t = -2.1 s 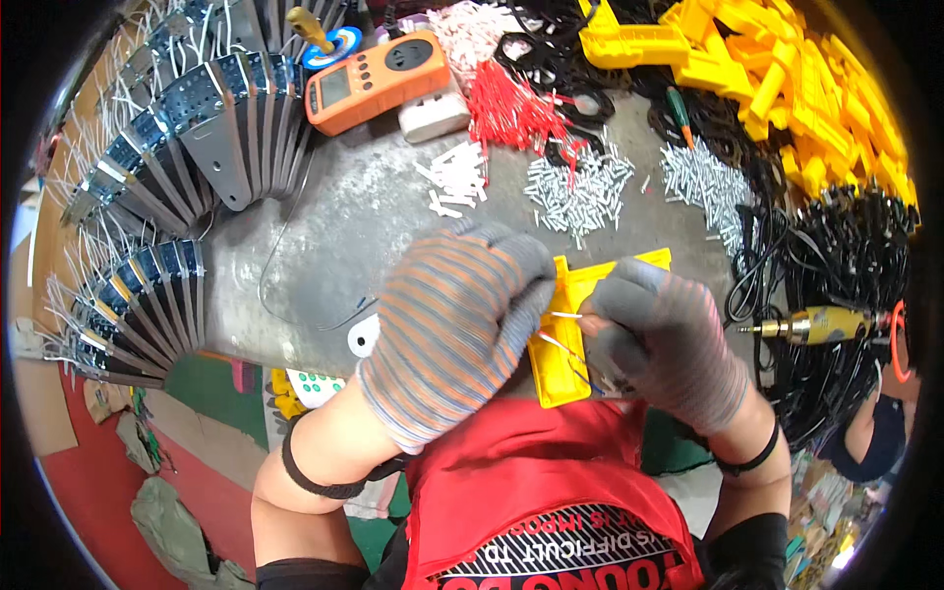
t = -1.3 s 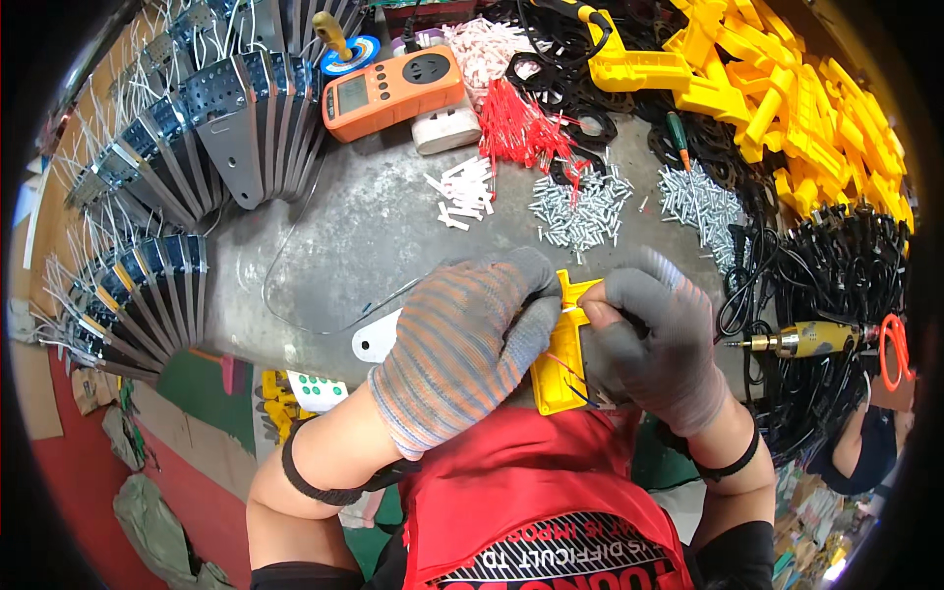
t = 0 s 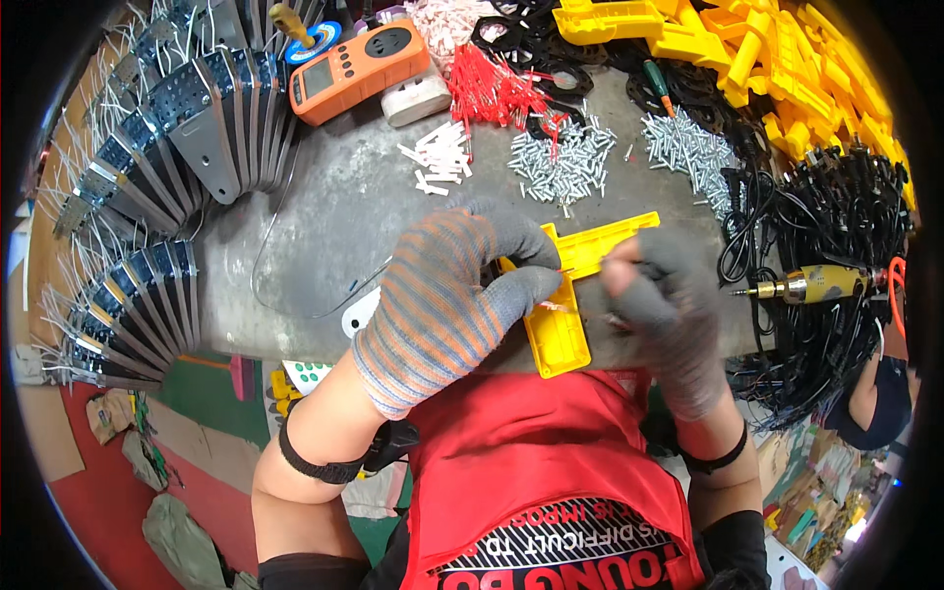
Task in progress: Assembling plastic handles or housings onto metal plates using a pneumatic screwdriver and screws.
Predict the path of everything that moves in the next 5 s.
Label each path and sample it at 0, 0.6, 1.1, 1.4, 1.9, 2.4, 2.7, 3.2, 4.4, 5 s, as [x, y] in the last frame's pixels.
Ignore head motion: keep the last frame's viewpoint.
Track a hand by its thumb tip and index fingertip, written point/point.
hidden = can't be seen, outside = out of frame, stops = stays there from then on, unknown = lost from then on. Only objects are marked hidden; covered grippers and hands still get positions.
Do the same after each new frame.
metal heating plate with yellow handle housing: [549, 289] [552, 292] [555, 298] [556, 298] [554, 296] [528, 282] stops
black and yellow soldering iron: hidden hidden hidden hidden hidden outside outside [804, 199] [790, 221] [755, 260]
thin solder wire: [255, 288] [255, 288] [255, 288] [255, 288] [255, 288] [238, 277] [241, 291] [236, 293] [236, 297] [246, 322]
left hand: [549, 282]/[537, 265] [551, 287]/[545, 264] [544, 302]/[541, 283] [538, 296]/[543, 278] [537, 307]/[538, 296] [391, 255]/[382, 235] [370, 248]/[379, 222] [453, 288]/[503, 255] [478, 270]/[501, 256] [497, 327]/[539, 313]
right hand: [612, 275]/[613, 274] [586, 287]/[592, 283] [582, 295]/[587, 275] [576, 304]/[585, 288] [580, 325]/[584, 292] [669, 75]/[658, 58] outside [849, 156]/[816, 124] [816, 178]/[789, 171] [800, 198]/[766, 187]

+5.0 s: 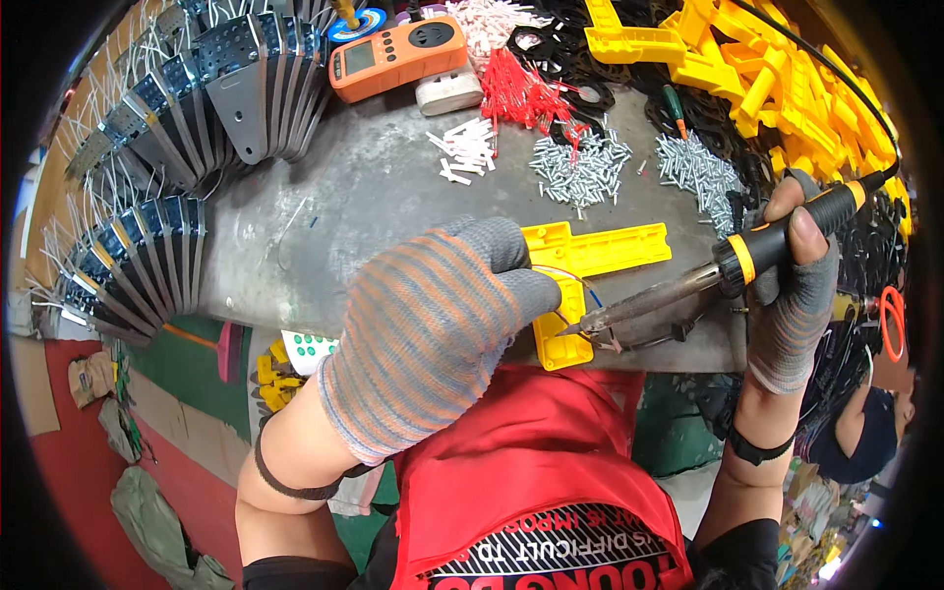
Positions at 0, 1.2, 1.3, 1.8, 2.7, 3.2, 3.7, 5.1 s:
metal heating plate with yellow handle housing: [543, 277] [537, 260] [530, 269] [538, 268] [526, 286] [529, 292] [536, 285] [524, 301]
black and yellow soldering iron: [755, 254] [814, 164] [770, 50] outside hidden hidden hidden hidden
thin solder wire: [265, 265] hidden hidden [253, 251] stops
black power cord: [681, 330] [681, 330] [681, 330] [681, 330] [655, 319] [652, 306] [639, 327] hidden
left hand: [509, 307]/[551, 297] [533, 345]/[556, 311] [548, 352]/[573, 331] [557, 318]/[574, 290] [526, 319]/[532, 302] [538, 308]/[546, 265] [540, 312]/[539, 291] [521, 318]/[529, 288]
right hand: [797, 208]/[766, 201] [823, 173]/[822, 152] [778, 72]/[769, 63] [592, 13]/outside [588, 307]/[597, 309] [614, 299]/[615, 307] [582, 331]/[581, 329] [756, 268]/[686, 270]

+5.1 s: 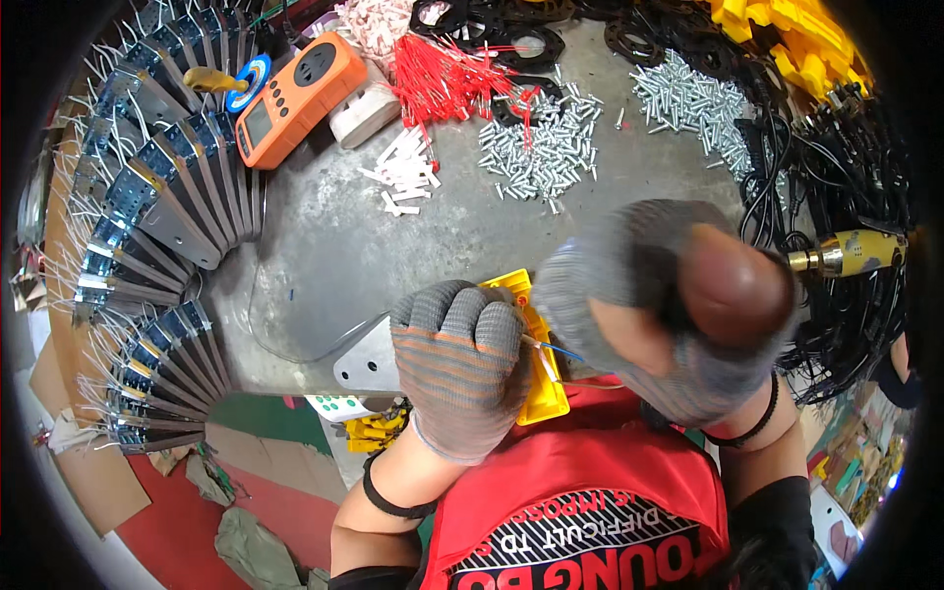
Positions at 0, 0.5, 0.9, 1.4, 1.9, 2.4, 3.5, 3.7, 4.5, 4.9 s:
metal heating plate with yellow handle housing: [509, 324] [503, 328] [502, 328] [463, 271] [463, 271] [463, 271] [501, 307] [490, 310] [481, 313] [480, 314]
black power cord: hidden hidden hidden hidden hidden hidden [704, 303] [706, 300] [664, 273] [674, 276]
left hand: [512, 339]/[507, 314] [514, 345]/[505, 318] [525, 347]/[515, 304] [447, 361]/[446, 299] [672, 343]/[704, 165] [579, 232]/[592, 99] [567, 409]/[554, 349] [567, 400]/[547, 343] [523, 374]/[548, 310] [527, 369]/[537, 306]
right hand: [753, 373]/[656, 340] [549, 314]/[515, 290] [533, 358]/[540, 337] [445, 390]/[469, 378] [433, 287]/[503, 311] [550, 259]/[592, 247] [735, 302]/[722, 274] [721, 315]/[717, 288] [691, 294]/[666, 265] unknown

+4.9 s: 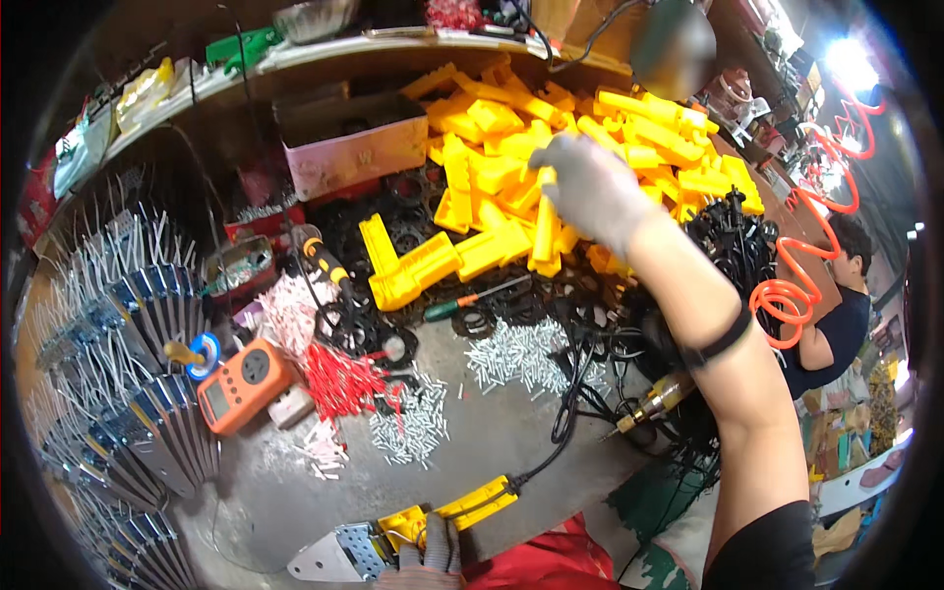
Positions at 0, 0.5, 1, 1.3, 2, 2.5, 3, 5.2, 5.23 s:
metal heating plate with yellow handle housing: [398, 534] [461, 507] [455, 513] [404, 535] [397, 520] [418, 519] [416, 526] [423, 529] [424, 529]
yellow plastic handle cover: hidden hidden [497, 130] [482, 162] [569, 320] [604, 466] [474, 517] [433, 524] [434, 524]
left hand: [445, 565]/[438, 522] [460, 566]/[456, 523] [468, 571]/[455, 526] [457, 557]/[453, 520] [433, 558]/[442, 513] [449, 557]/[446, 517] outside/[441, 563] [471, 581]/[473, 555] [471, 581]/[473, 556]
right hand: [553, 194]/[543, 179] [545, 116]/[557, 101] [471, 125]/[486, 115] [512, 196]/[489, 117] [588, 313]/[565, 290] [545, 487]/[542, 455] [470, 518]/[460, 490] [416, 507]/[411, 502] [415, 506]/[409, 501]

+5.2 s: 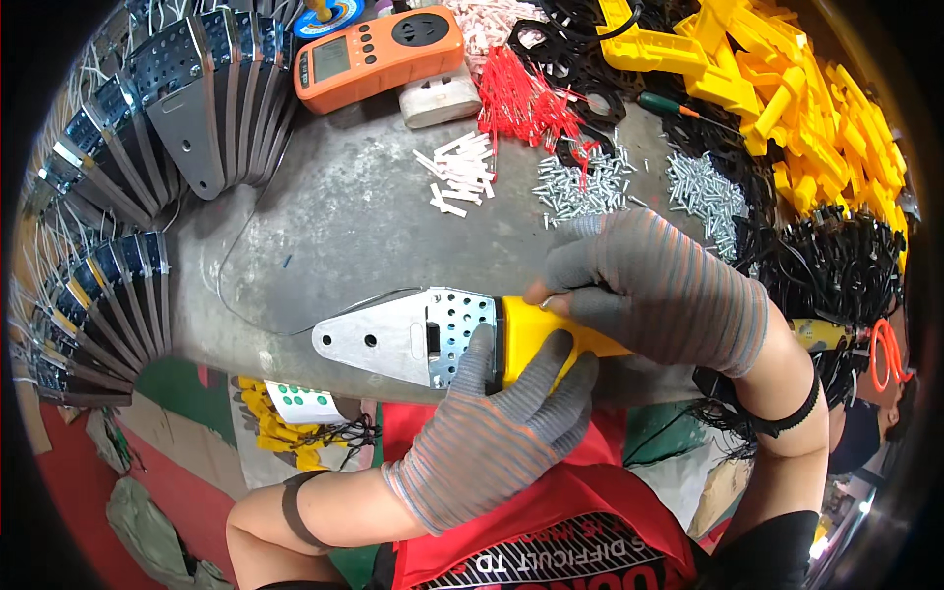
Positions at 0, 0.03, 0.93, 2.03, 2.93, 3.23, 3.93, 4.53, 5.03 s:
metal heating plate with yellow handle housing: [509, 339] [510, 340] [508, 333] [508, 333] [517, 348] [516, 347] [496, 327] [481, 325] [491, 328]
yellow plastic handle cover: [546, 336] [547, 337] [542, 336] [542, 336] [541, 361] [540, 360] [533, 330] stops
yellow pneumatic screwdriver: [814, 335] [814, 335] [814, 335] [814, 335] [814, 335] [814, 335] [810, 338] [824, 368] [834, 361]
left hand: [549, 433]/[570, 399] [548, 433]/[569, 400] [512, 221]/[521, 205] [507, 480]/[508, 447] [632, 322]/[646, 308] [633, 328]/[643, 316] [616, 357]/[648, 315] [628, 348]/[638, 311] [632, 346]/[636, 316]
right hand: [569, 302]/[552, 294] [569, 299]/[550, 291] [675, 246]/[681, 244] [581, 452]/[580, 437] [672, 365]/[683, 344] [642, 377]/[650, 371] [799, 368]/[793, 354] [802, 363]/[811, 310] [850, 377]/[820, 274]

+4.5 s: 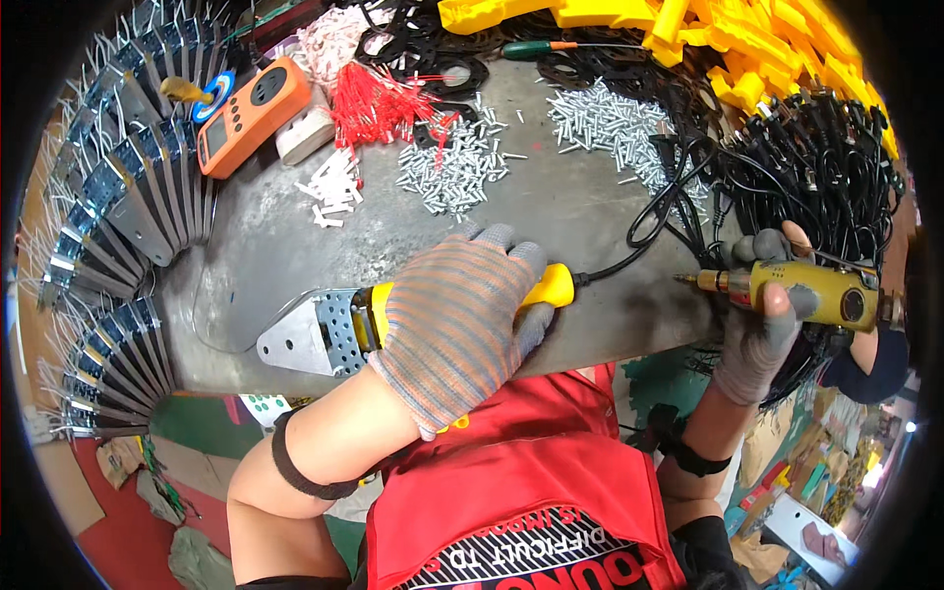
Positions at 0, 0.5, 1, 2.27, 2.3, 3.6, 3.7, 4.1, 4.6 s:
metal heating plate with yellow handle housing: [395, 316] [414, 317] [431, 318] [475, 293] [468, 289] [456, 230] [457, 230] [460, 243] [394, 282]
yellow plastic handle cover: [443, 307] [451, 310] [461, 315] [502, 295] [495, 288] [472, 250] [473, 245] [489, 242] [451, 279]
yellow pneumatic screwdriver: [799, 292] [728, 279] [665, 274] [313, 286] [331, 270] [474, 557] [492, 547] [561, 501] [767, 266]
black power cord: [586, 279] hidden hidden hidden hidden hidden hidden [592, 232] [597, 237]
left hand: [538, 311]/[537, 269] [543, 309]/[538, 275] [540, 306]/[533, 282] [480, 402]/[501, 364] [480, 400]/[502, 361] [464, 357]/[493, 313] [471, 365]/[496, 316] [485, 363]/[491, 332] [508, 281]/[498, 249]
right hand: [776, 290]/[782, 223] [801, 302]/[715, 156] [700, 285]/[644, 179] [280, 342]/[319, 164] [277, 290]/[327, 150] outside/[360, 574] outside/[409, 539] outside/[572, 526] [780, 269]/[771, 295]

